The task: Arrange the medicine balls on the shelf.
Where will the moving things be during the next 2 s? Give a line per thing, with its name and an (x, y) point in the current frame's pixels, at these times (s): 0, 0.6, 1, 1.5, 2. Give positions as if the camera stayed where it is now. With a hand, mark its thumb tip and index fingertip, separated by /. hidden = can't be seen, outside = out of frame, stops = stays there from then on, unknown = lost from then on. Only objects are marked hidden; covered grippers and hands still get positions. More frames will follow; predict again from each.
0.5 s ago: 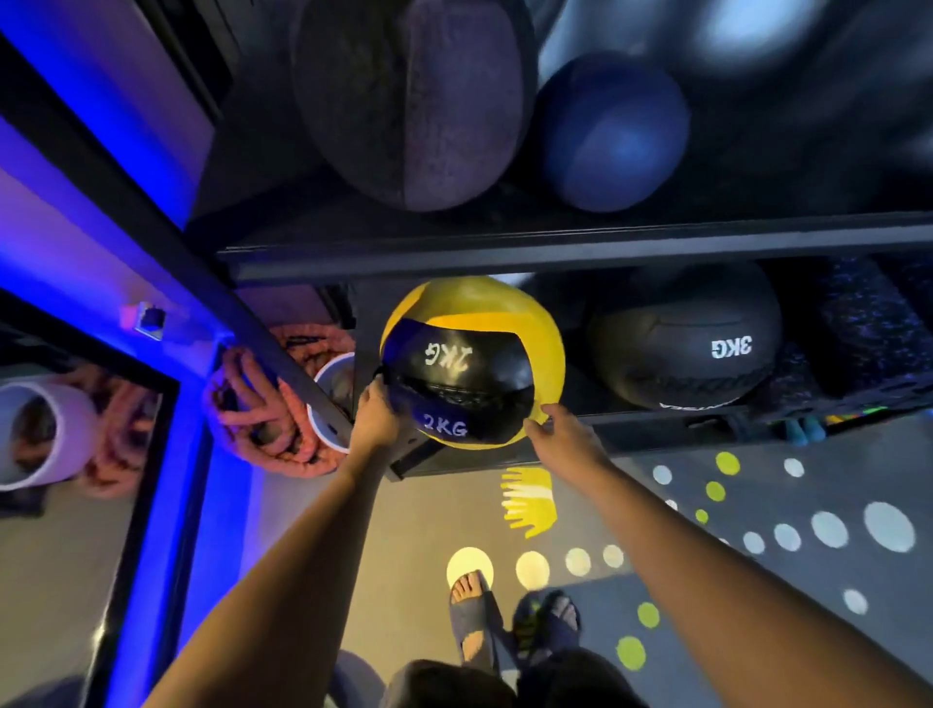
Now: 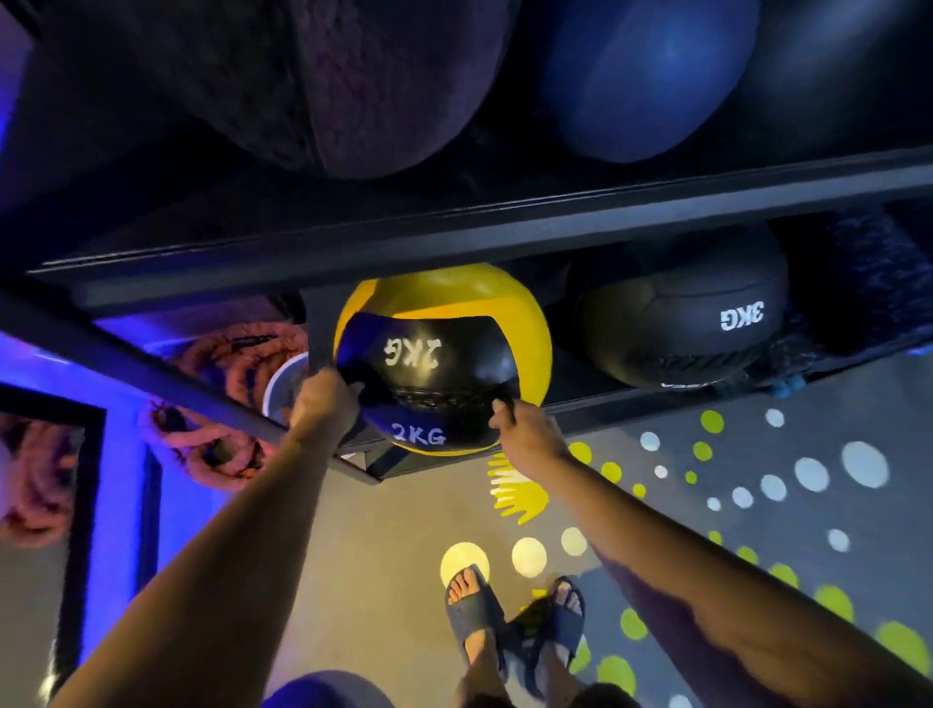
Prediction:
yellow and black 2KG medicine ball: (443, 359) (411, 361) (473, 333) (472, 328) (481, 331)
left hand: (352, 386)/(333, 388) (413, 447)/(413, 461) (415, 384)/(413, 388) (403, 366)/(397, 382) (477, 377)/(448, 364)
right hand: (504, 401)/(501, 423) (490, 296)/(485, 318) (570, 350)/(557, 363) (573, 350)/(569, 366) (627, 380)/(637, 364)

